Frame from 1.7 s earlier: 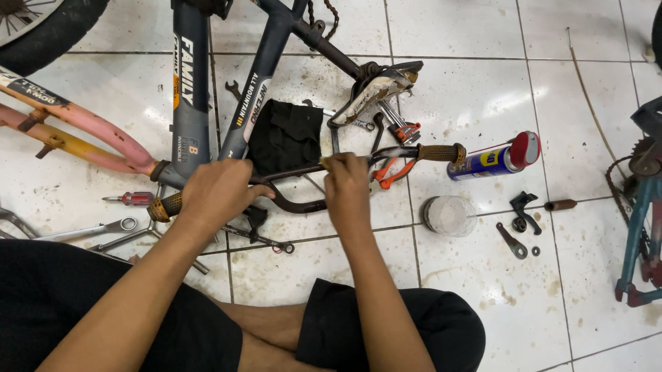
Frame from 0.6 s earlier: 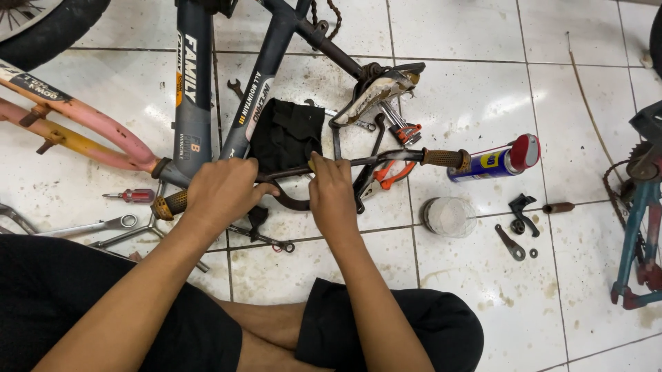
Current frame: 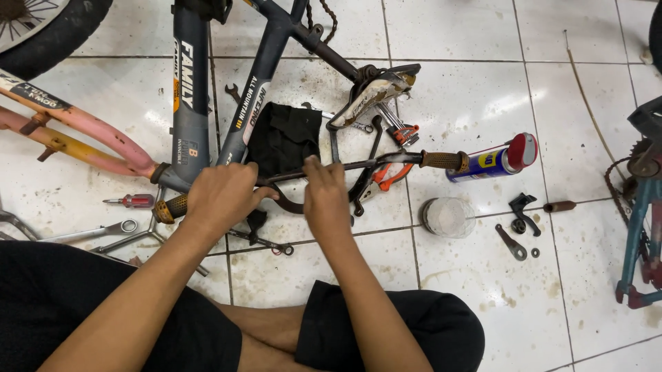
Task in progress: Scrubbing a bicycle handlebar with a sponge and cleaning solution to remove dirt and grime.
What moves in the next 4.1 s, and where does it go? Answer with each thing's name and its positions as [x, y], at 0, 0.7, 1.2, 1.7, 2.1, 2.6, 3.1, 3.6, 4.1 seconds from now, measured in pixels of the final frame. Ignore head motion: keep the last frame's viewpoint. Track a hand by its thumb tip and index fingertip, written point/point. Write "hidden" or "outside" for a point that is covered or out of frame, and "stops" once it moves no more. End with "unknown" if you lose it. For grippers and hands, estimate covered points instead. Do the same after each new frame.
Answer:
black bicycle handlebar with brown grips: [308, 172] [318, 168] [310, 156] [321, 165] stops
small yellow sponge: [308, 165] [385, 194] [456, 209] [438, 205] [427, 204] [374, 188] [318, 214] [328, 217] [326, 210]
round clear plastic tub of cleaner: [447, 217] [447, 217] [447, 217] [452, 204] [436, 203] [366, 196] [313, 216] [318, 211] [316, 211]
left hand: [268, 194]/[246, 185] [268, 190]/[249, 175] [272, 180]/[270, 163] [447, 231]/[444, 181] [438, 223]/[433, 185] [371, 219]/[367, 170] [321, 238]/[318, 192] [330, 234]/[322, 190] [332, 236]/[322, 189]
right hand: [312, 179]/[304, 160] [387, 205]/[377, 182] [450, 214]/[457, 205] [440, 214]/[441, 206] [426, 208]/[429, 202] [380, 195]/[377, 187] [313, 230]/[317, 210] [325, 226]/[316, 212] [319, 216]/[315, 204]

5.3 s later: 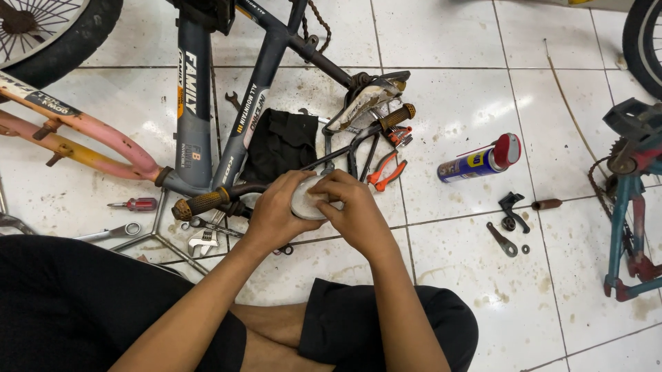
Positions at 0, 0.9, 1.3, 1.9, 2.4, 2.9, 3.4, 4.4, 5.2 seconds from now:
black bicycle handlebar with brown grips: [311, 165] [311, 165] [311, 165] [311, 165] [311, 165] [311, 165] [314, 169] [317, 168] [327, 151]
small yellow sponge: [318, 196] [317, 194] [353, 191] [437, 186] [429, 183] [396, 170] [320, 182] [326, 158] [290, 167]
round clear plastic tub of cleaner: [309, 198] [310, 196] [334, 191] [409, 190] [405, 187] [427, 205] stops
left hand: [321, 223]/[313, 179] [323, 220]/[313, 178] [348, 217]/[339, 172] [420, 212]/[421, 171] [421, 212]/[415, 163] [304, 219]/[312, 184] [261, 198]/[257, 184] [259, 193]/[254, 195] [261, 184]/[256, 185]
right hand: [319, 207]/[309, 195] [324, 207]/[317, 189] [355, 204]/[351, 186] [435, 196]/[433, 185] [427, 192]/[427, 181] [394, 181]/[393, 164] [318, 190]/[320, 172] [328, 166]/[327, 150] [297, 182]/[283, 171]

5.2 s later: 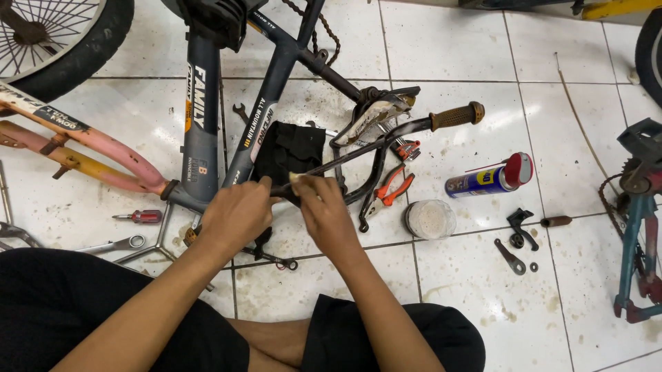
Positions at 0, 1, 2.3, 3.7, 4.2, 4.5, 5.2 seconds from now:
black bicycle handlebar with brown grips: [333, 163] [339, 163] [333, 155] [344, 160] [340, 150] [332, 135] [325, 120]
small yellow sponge: [297, 180] [311, 179] [289, 186] [321, 168] [289, 182] [316, 184] [311, 179]
left hand: [267, 195]/[261, 195] [268, 195]/[265, 197] [266, 194]/[262, 183] [273, 197]/[265, 195] [273, 195]/[271, 197] [274, 190]/[269, 189] [274, 183]/[265, 183]
right hand: [303, 194]/[289, 183] [312, 185]/[310, 169] [294, 196]/[287, 181] [321, 177]/[319, 161] [293, 191]/[285, 177] [316, 186]/[312, 177] [309, 188]/[306, 180]

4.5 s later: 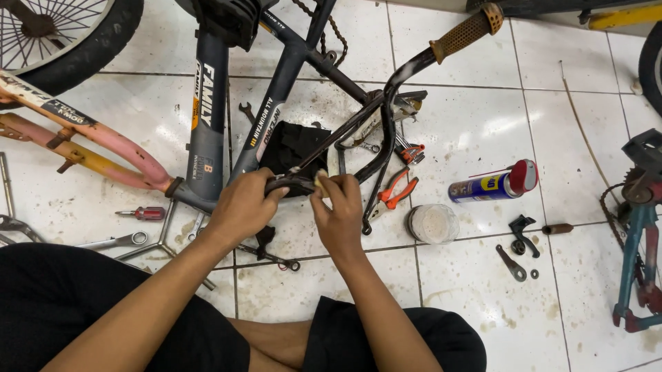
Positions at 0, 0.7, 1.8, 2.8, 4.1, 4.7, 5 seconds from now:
black bicycle handlebar with brown grips: [337, 135] [331, 120] [318, 114] [314, 106] [303, 103] [310, 112] [316, 117]
small yellow sponge: [321, 184] [315, 179] [354, 168] [319, 173] [302, 172] [306, 174] [334, 167]
right hand: [320, 186]/[317, 177] [313, 188]/[310, 180] [354, 175]/[354, 174] [318, 186]/[314, 180] [303, 186]/[292, 172] [311, 182]/[301, 166] [331, 171]/[324, 157]

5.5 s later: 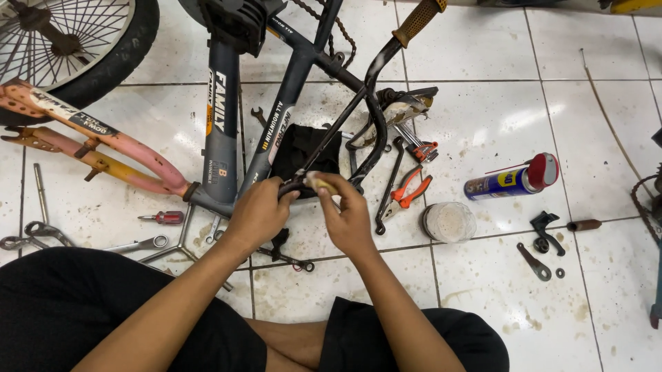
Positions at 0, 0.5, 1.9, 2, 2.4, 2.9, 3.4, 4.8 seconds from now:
black bicycle handlebar with brown grips: [334, 130] [340, 130] [316, 115] [315, 116] [309, 111] [331, 122] [348, 144] [342, 143]
small yellow sponge: [320, 184] [320, 180] [351, 172] [332, 178] [355, 168] [331, 173] [315, 190] [303, 186]
right hand: [318, 189]/[312, 177] [324, 185]/[315, 176] [351, 176]/[348, 164] [332, 187]/[327, 175] [357, 175]/[356, 165] [337, 179]/[332, 168] [314, 192]/[312, 185] [308, 195]/[303, 188]

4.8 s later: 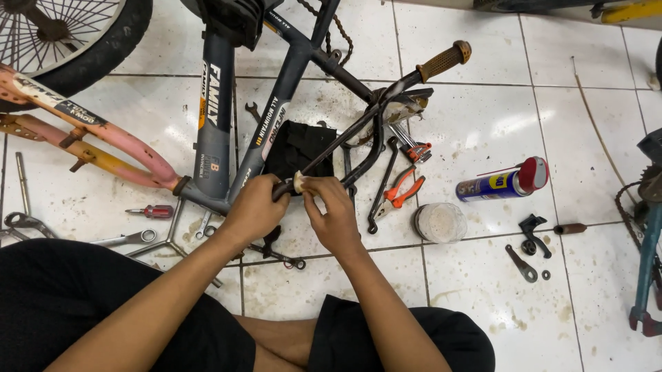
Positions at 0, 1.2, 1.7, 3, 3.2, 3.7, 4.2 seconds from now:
black bicycle handlebar with brown grips: [339, 141] [350, 161] [352, 163] [354, 166] [351, 164] [347, 162] [350, 155]
small yellow sponge: [300, 182] [292, 173] [290, 167] [287, 169] [279, 173] [258, 183] [287, 174]
left hand: [283, 195]/[279, 193] [251, 208]/[238, 188] [251, 208]/[240, 187] [251, 208]/[243, 184] [248, 205]/[242, 185] [246, 207]/[241, 191] [247, 205]/[237, 195]
right hand: [305, 191]/[299, 185] [293, 178]/[287, 159] [303, 175]/[283, 160] [301, 174]/[281, 161] [268, 188]/[248, 180] [270, 193]/[252, 183] [291, 180]/[283, 168]

